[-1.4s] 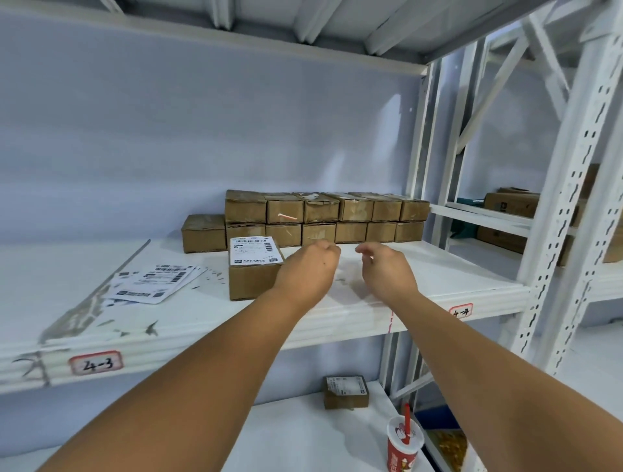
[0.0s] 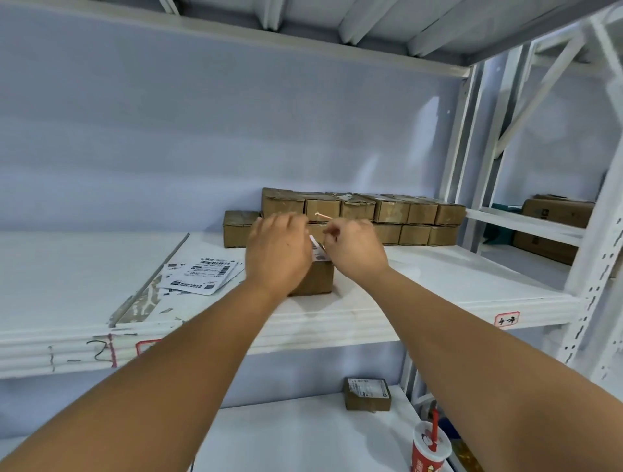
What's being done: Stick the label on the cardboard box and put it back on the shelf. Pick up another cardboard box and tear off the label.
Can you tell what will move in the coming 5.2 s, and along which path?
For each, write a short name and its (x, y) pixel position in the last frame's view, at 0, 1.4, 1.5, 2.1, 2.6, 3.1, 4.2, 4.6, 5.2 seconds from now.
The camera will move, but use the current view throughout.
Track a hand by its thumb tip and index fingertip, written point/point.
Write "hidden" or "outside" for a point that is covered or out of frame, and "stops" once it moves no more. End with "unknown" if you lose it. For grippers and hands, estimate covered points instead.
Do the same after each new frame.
small cardboard box with white shipping label: (311, 271) (315, 261) (320, 258) (364, 256) (385, 257) stops
small taped cardboard box: (239, 229) (239, 229) (239, 229) (239, 229) (239, 229) (239, 229) (239, 229) (238, 215) (231, 216)
white printed shipping label: (201, 275) (201, 275) (201, 275) (201, 275) (201, 275) (201, 275) (201, 275) (181, 264) (203, 264)
left hand: (303, 227)/(305, 216) (260, 263)/(251, 249) (290, 257)/(287, 236) (367, 266)/(369, 245) (387, 264)/(377, 228) (349, 263)/(348, 242) (233, 275)/(234, 267) (220, 269)/(219, 266) (198, 268)/(193, 262)
right hand: (328, 232)/(323, 232) (306, 220)/(314, 234) (341, 210)/(333, 224) (396, 270)/(391, 265) (423, 263)/(412, 250) (397, 218)/(386, 213) (235, 239)/(242, 219) (217, 239)/(236, 216) (221, 229)/(240, 217)

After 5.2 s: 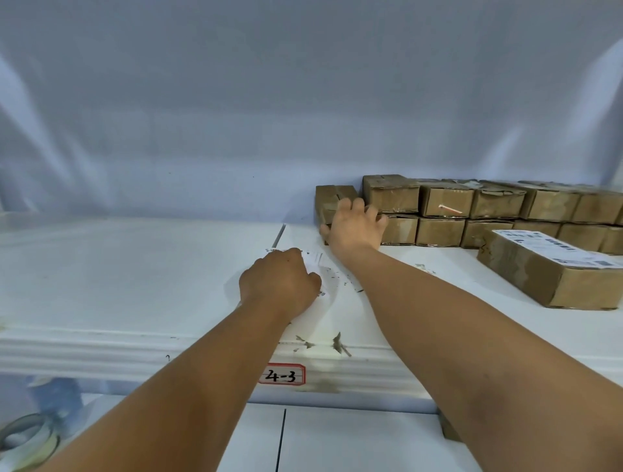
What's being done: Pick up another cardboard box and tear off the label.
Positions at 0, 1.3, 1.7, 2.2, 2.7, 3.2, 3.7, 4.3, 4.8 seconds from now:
small taped cardboard box: (334, 207) (456, 293) (514, 289) stops
white printed shipping label: (308, 262) (343, 219) (446, 201) (425, 207) (449, 204) (446, 205) (447, 206) (435, 222) (416, 233)
left hand: (308, 269)/(299, 260) (322, 236)/(344, 207) (440, 234)/(433, 220) (423, 221)/(407, 192) (424, 239)/(432, 229) (417, 239)/(432, 231) (423, 241)/(436, 232) (416, 238)/(420, 218) (418, 238)/(420, 194)
right hand: (325, 222)/(346, 208) (397, 275)/(406, 250) (447, 207)/(435, 207) (442, 214)/(436, 211) (458, 209)/(457, 203) (457, 209)/(453, 202) (458, 210)/(453, 202) (461, 203)/(470, 197) (417, 235)/(412, 235)

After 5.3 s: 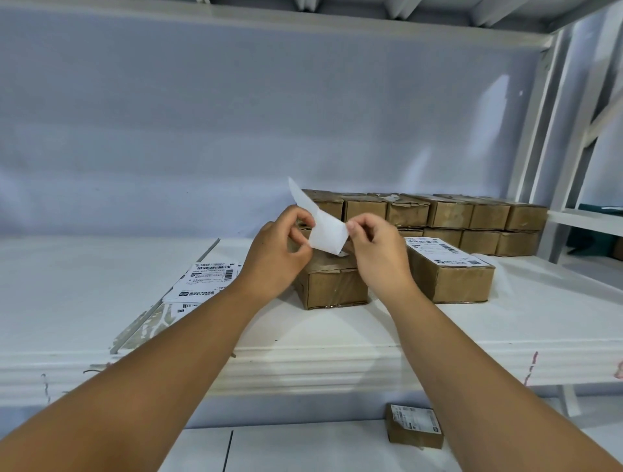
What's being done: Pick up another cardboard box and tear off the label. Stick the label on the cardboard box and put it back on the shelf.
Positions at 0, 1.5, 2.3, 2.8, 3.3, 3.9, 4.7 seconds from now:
white printed shipping label: (305, 203) (287, 211) (379, 211) (370, 208) (357, 204) (313, 193) (300, 207)
translucent white label backing paper: (330, 234) (347, 221) (341, 235) (357, 257) (351, 275) (334, 297) (379, 293)
left hand: (305, 243)/(315, 227) (257, 220)/(264, 215) (323, 248)/(328, 236) (347, 255)/(340, 260) (345, 243)/(350, 226) (303, 203)/(327, 215) (305, 232)/(313, 218)
right hand: (351, 221)/(342, 228) (396, 217)/(382, 219) (408, 217)/(396, 218) (398, 214)/(385, 218) (398, 220)/(387, 221) (345, 211)/(339, 210) (383, 190)/(354, 217)

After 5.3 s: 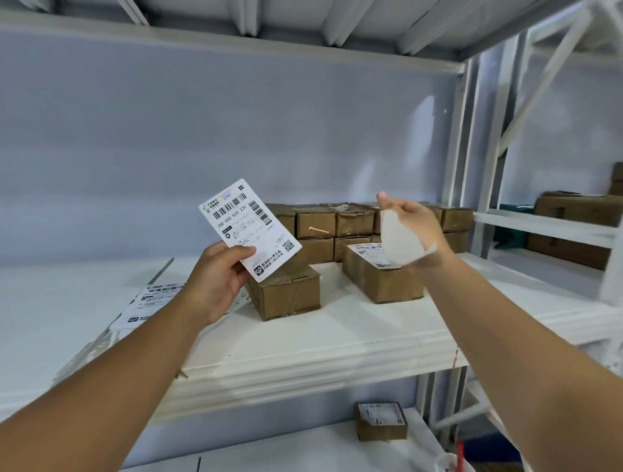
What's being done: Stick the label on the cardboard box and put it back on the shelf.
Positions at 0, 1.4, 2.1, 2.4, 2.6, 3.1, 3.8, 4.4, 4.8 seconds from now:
white printed shipping label: (250, 230) (255, 232) (255, 232) (256, 232) (258, 232) (258, 229) (273, 229) (279, 243) (281, 250)
translucent white label backing paper: (402, 240) hidden (441, 273) (433, 267) (434, 268) (438, 274) stops
left hand: (253, 248)/(260, 231) (256, 250)/(264, 234) (256, 250)/(264, 234) (257, 250)/(265, 235) (260, 251)/(268, 238) (260, 254)/(265, 237) (263, 249)/(218, 207) (271, 255)/(260, 218) (273, 261)/(274, 240)
right hand: (374, 192)/(375, 205) (438, 277)/(434, 282) (444, 249)/(444, 256) (425, 275)/(424, 264) (437, 229)/(438, 214) (292, 217)/(291, 216) (307, 241)/(300, 236) (307, 246)/(300, 244) (305, 249)/(297, 249)

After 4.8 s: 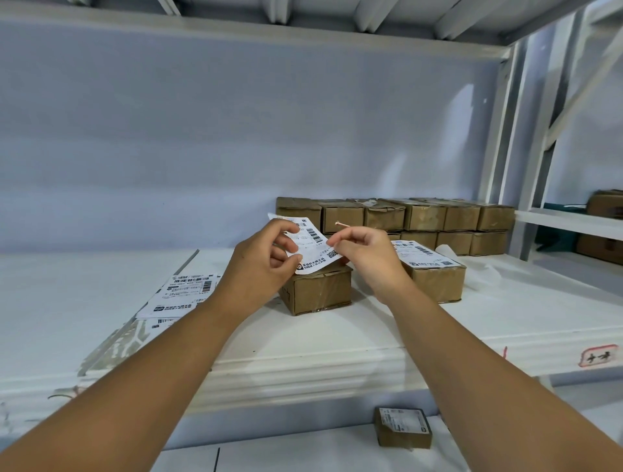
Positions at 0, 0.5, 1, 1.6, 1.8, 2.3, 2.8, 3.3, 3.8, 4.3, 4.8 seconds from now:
white printed shipping label: (308, 243) (305, 246) (304, 248) (306, 248) (307, 248) (305, 249) (304, 245) (310, 257) (321, 261) stops
left hand: (299, 255)/(301, 232) (295, 261)/(303, 260) (297, 261)/(305, 263) (294, 265)/(305, 266) (293, 265)/(307, 270) (299, 268)/(310, 273) (307, 263)/(311, 270) (308, 252)/(299, 271) (302, 262)/(315, 259) (298, 257)/(308, 253) (316, 266)/(304, 242)
right hand: (333, 243)/(325, 243) (331, 248)/(324, 249) (330, 251)/(322, 253) (333, 249)/(324, 252) (331, 253)/(322, 257) (328, 259)/(321, 264) (331, 256)/(319, 262) (332, 254)/(318, 260) (343, 244)/(329, 245) (332, 260)/(316, 253) (331, 257)/(328, 243)

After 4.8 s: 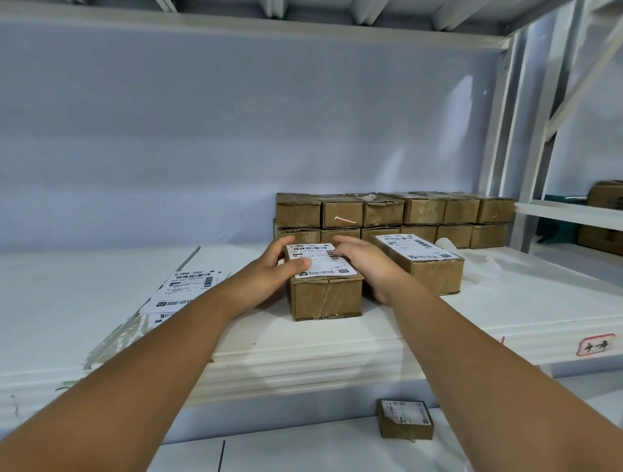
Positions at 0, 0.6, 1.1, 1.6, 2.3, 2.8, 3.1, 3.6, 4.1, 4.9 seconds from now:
small cardboard box with white shipping label: (421, 263) (421, 263) (421, 263) (421, 263) (412, 260) (448, 257) (461, 254) (459, 254) (453, 257) (453, 257)
small taped cardboard box: (323, 282) (318, 273) (310, 255) (317, 268) (349, 271) (393, 267) (414, 265) (421, 265) (408, 265) (408, 265)
white printed shipping label: (320, 260) (313, 252) (301, 232) (310, 249) (345, 252) (387, 249) (408, 247) (416, 247) (407, 247) (407, 247)
left hand: (315, 260)/(303, 236) (314, 257)/(295, 226) (320, 268)/(299, 230) (313, 273)/(310, 251) (338, 297)/(333, 250) (393, 288)/(377, 244) (406, 277)/(396, 242) (409, 282)/(411, 246) (351, 259)/(361, 222) (213, 254)/(218, 243)
right hand: (330, 251)/(327, 238) (329, 247)/(318, 236) (322, 236)/(318, 223) (318, 239)/(319, 239) (395, 262)/(425, 222) (436, 271)/(472, 240) (451, 274)/(484, 238) (462, 267)/(469, 243) (451, 240)/(439, 232) (283, 229)/(291, 198)

